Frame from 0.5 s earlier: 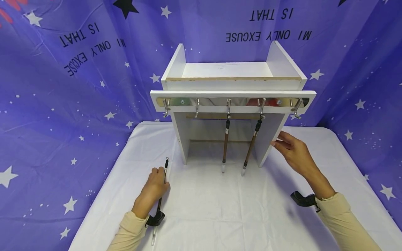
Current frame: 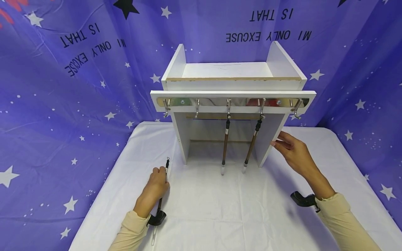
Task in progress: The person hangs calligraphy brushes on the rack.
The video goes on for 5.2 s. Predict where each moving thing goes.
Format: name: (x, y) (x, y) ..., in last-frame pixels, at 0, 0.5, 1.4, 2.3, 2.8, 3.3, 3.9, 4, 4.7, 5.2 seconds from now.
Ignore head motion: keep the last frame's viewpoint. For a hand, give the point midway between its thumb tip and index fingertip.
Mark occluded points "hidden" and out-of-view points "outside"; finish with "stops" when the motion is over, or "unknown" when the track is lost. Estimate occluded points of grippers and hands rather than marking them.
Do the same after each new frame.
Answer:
brown calligraphy brush: (161, 199) (159, 197) (158, 185) (162, 175) (166, 172) (171, 167) (181, 161) (182, 161) (187, 157) (189, 157)
left hand: (163, 178) (162, 176) (160, 164) (163, 158) (167, 156) (172, 154) (182, 149) (183, 148) (189, 145) (189, 145)

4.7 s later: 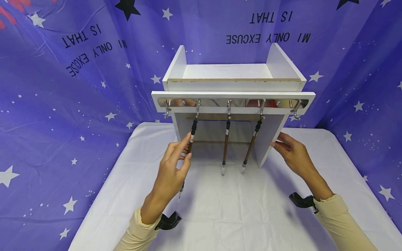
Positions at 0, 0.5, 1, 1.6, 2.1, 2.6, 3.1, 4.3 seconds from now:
brown calligraphy brush: (188, 158) (189, 157) (190, 157) (191, 156) (192, 154) (194, 151) (196, 148) (199, 147)
left hand: (189, 146) (190, 145) (191, 145) (192, 144) (193, 143) (194, 141) stops

